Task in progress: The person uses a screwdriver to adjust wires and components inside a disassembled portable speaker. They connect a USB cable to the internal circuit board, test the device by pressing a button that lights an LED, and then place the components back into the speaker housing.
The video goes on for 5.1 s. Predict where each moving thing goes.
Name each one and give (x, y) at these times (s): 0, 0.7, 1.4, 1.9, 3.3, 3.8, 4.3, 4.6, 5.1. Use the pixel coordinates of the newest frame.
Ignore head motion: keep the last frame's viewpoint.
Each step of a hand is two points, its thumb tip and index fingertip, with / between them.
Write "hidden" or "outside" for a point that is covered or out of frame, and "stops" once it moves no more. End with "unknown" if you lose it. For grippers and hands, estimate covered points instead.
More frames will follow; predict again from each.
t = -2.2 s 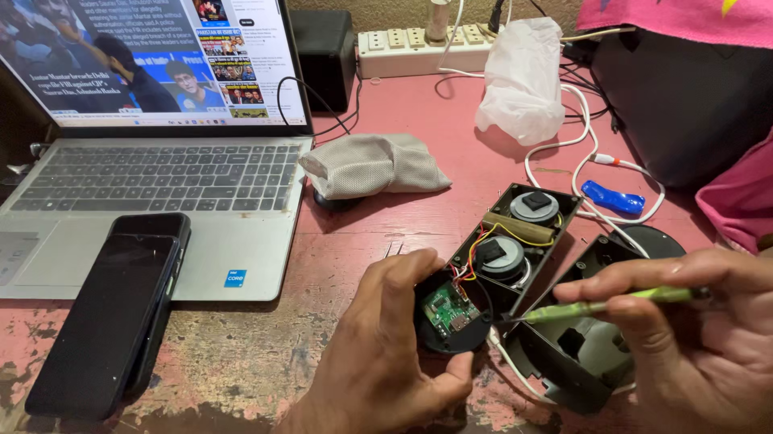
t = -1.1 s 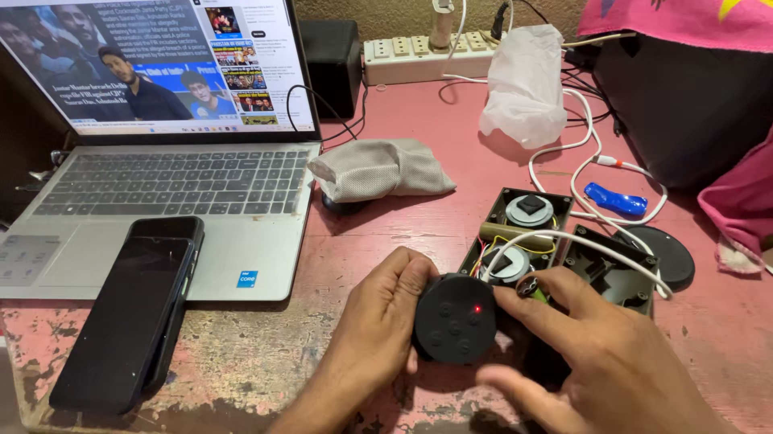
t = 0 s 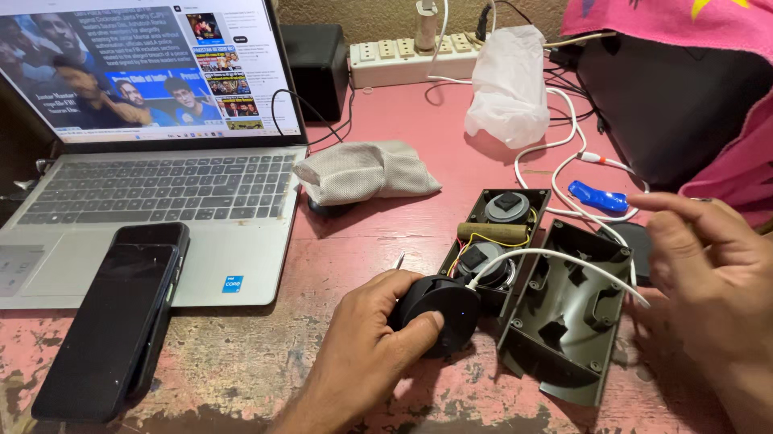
green-handled screwdriver: (700, 203) (677, 206) (665, 207) (662, 209) (659, 209) stops
white USB cable: (562, 256) (565, 266) (567, 287) (563, 256) (565, 262) (562, 255) (563, 261) (561, 254) (562, 255)
left hand: (433, 322)/(433, 304) (437, 324)/(437, 303) (434, 334)/(432, 306) (432, 313)/(437, 277) (440, 316)/(444, 282) (433, 313)/(443, 264) (435, 319)/(451, 278) (429, 315)/(448, 266) (428, 314)/(439, 267)
right hand: (655, 215)/(635, 200) (643, 226)/(620, 207) (632, 230)/(611, 214) (628, 231)/(607, 219) (626, 235)/(605, 222) stops

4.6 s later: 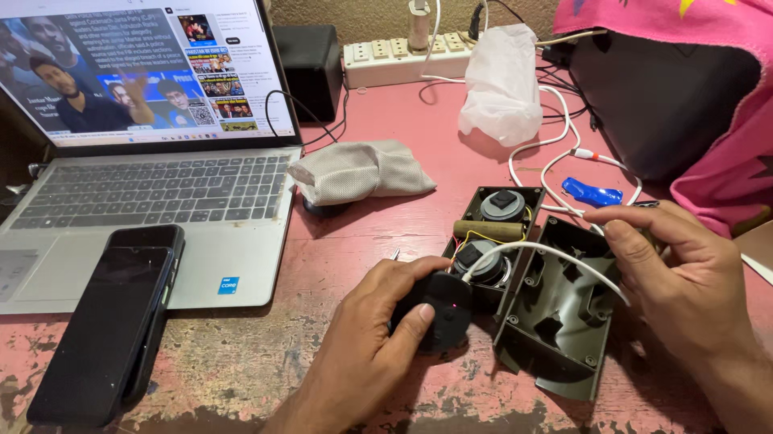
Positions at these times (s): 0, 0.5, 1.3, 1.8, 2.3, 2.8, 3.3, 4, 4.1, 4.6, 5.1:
white USB cable: (553, 250) (553, 251) (558, 288) (547, 242) (552, 246) (554, 252) (554, 254) (551, 280) (553, 287) (555, 316) (557, 330)
left hand: (423, 313)/(442, 263) (422, 311)/(433, 265) (435, 333)/(442, 283) (406, 309)/(431, 260) (409, 326)/(435, 267) (410, 333)/(440, 273) (414, 327)/(440, 270) (449, 334)/(439, 282) (446, 340)/(444, 286) (434, 349)/(441, 303) (434, 357)/(445, 309)

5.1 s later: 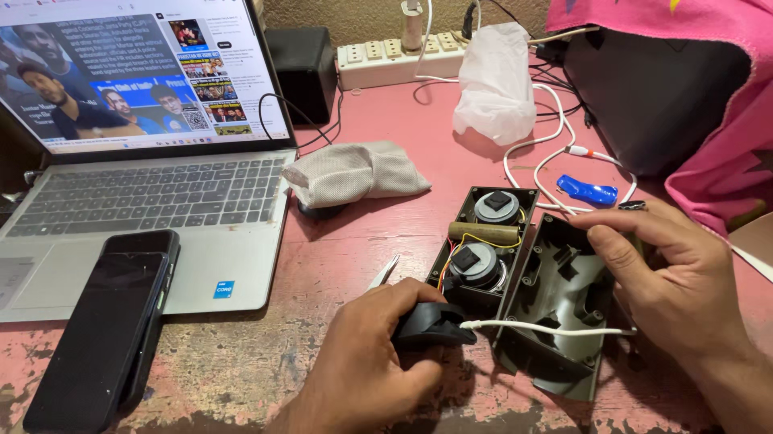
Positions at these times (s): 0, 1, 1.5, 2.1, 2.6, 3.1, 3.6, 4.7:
round black speaker control cap: (431, 328) (444, 351) (444, 351) (443, 333) (437, 321) (437, 330) stops
green-handled screwdriver: (632, 207) (631, 208) (629, 208) (630, 207) (630, 208) (520, 307) (502, 281) (505, 283)
white USB cable: (550, 330) (565, 381) (564, 389) (558, 345) (551, 312) (533, 382) hidden (545, 331)
left hand: (428, 359)/(439, 311) (433, 373)/(452, 335) (423, 373)/(451, 336) (419, 364)/(440, 317) (434, 352)/(437, 302) (443, 352)/(451, 304) (455, 292)/(447, 302) (406, 347)/(445, 296)
right hand: (595, 235)/(581, 221) (596, 235)/(582, 221) (593, 237)/(580, 222) (590, 234)/(580, 219) (590, 235)/(581, 218) (502, 360)/(496, 323) (490, 332)/(469, 304) (487, 333)/(471, 306)

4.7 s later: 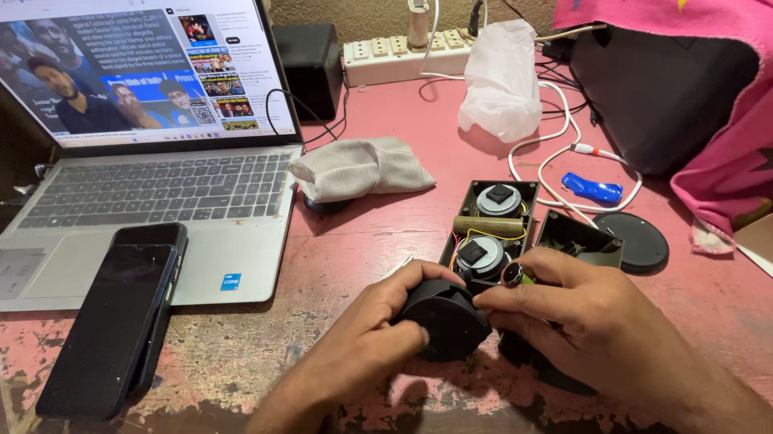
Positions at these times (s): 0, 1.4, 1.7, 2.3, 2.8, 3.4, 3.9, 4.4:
white USB cable: (558, 324) (553, 324) hidden hidden hidden hidden (480, 318) (478, 319)
left hand: (418, 338)/(456, 289) (426, 322)/(446, 300) (426, 321)/(446, 300) (433, 335)/(453, 299) (443, 351)/(450, 295) (473, 307)/(455, 305) (438, 330)/(453, 297) (432, 339)/(450, 307)

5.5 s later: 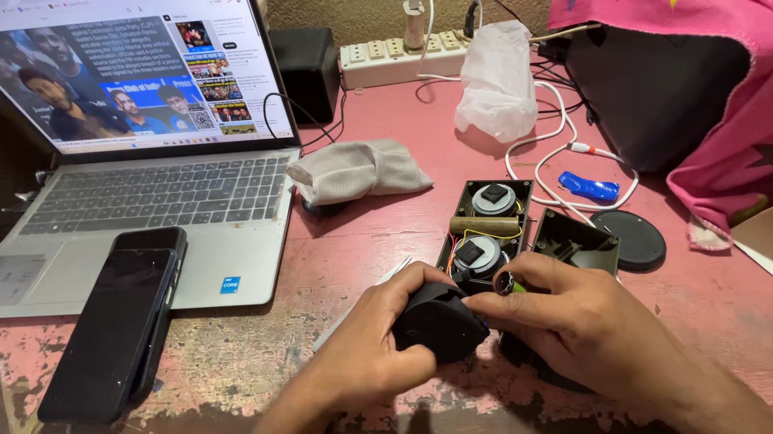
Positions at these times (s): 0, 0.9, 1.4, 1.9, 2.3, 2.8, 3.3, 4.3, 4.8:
green-handled screwdriver: (510, 285) (510, 284) (515, 270) (516, 258) stops
left hand: (429, 353)/(450, 302) (419, 367)/(451, 296) (439, 367)/(450, 274) (450, 330)/(438, 273) (455, 331)/(446, 262) (455, 335)/(455, 278) stops
right hand: (508, 326)/(470, 302) (503, 326)/(469, 303) (505, 318)/(475, 289) (499, 309)/(472, 279) stops

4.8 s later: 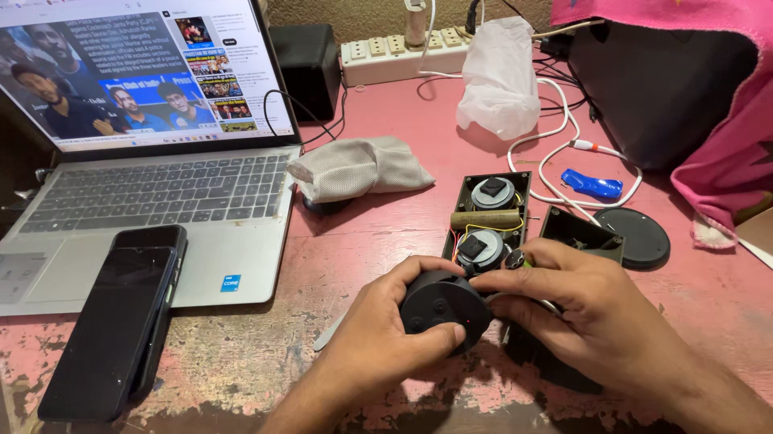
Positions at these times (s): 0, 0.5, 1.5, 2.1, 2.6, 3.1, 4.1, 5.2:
round black speaker control cap: (444, 311) (443, 311) (444, 310) (447, 311) (456, 311) (453, 312) (446, 310) (416, 288)
green-handled screwdriver: (518, 260) (517, 261) (516, 260) (518, 262) (531, 269) (520, 277) (524, 278) hidden
white USB cable: (546, 306) (546, 306) (543, 306) (547, 306) hidden hidden hidden (594, 309)
left hand: (456, 336)/(457, 279) (454, 335)/(455, 281) (475, 363)/(450, 266) (472, 353)/(439, 233) (463, 346)/(445, 255) (460, 350)/(465, 259) (452, 344)/(444, 276) (450, 321)/(400, 258)
right hand: (500, 312)/(475, 280) (498, 312)/(475, 281) (498, 311)/(475, 281) (501, 313)/(478, 281) (509, 315)/(494, 286) (524, 318)/(477, 293) (528, 321)/(469, 289) (711, 207)/(717, 169)

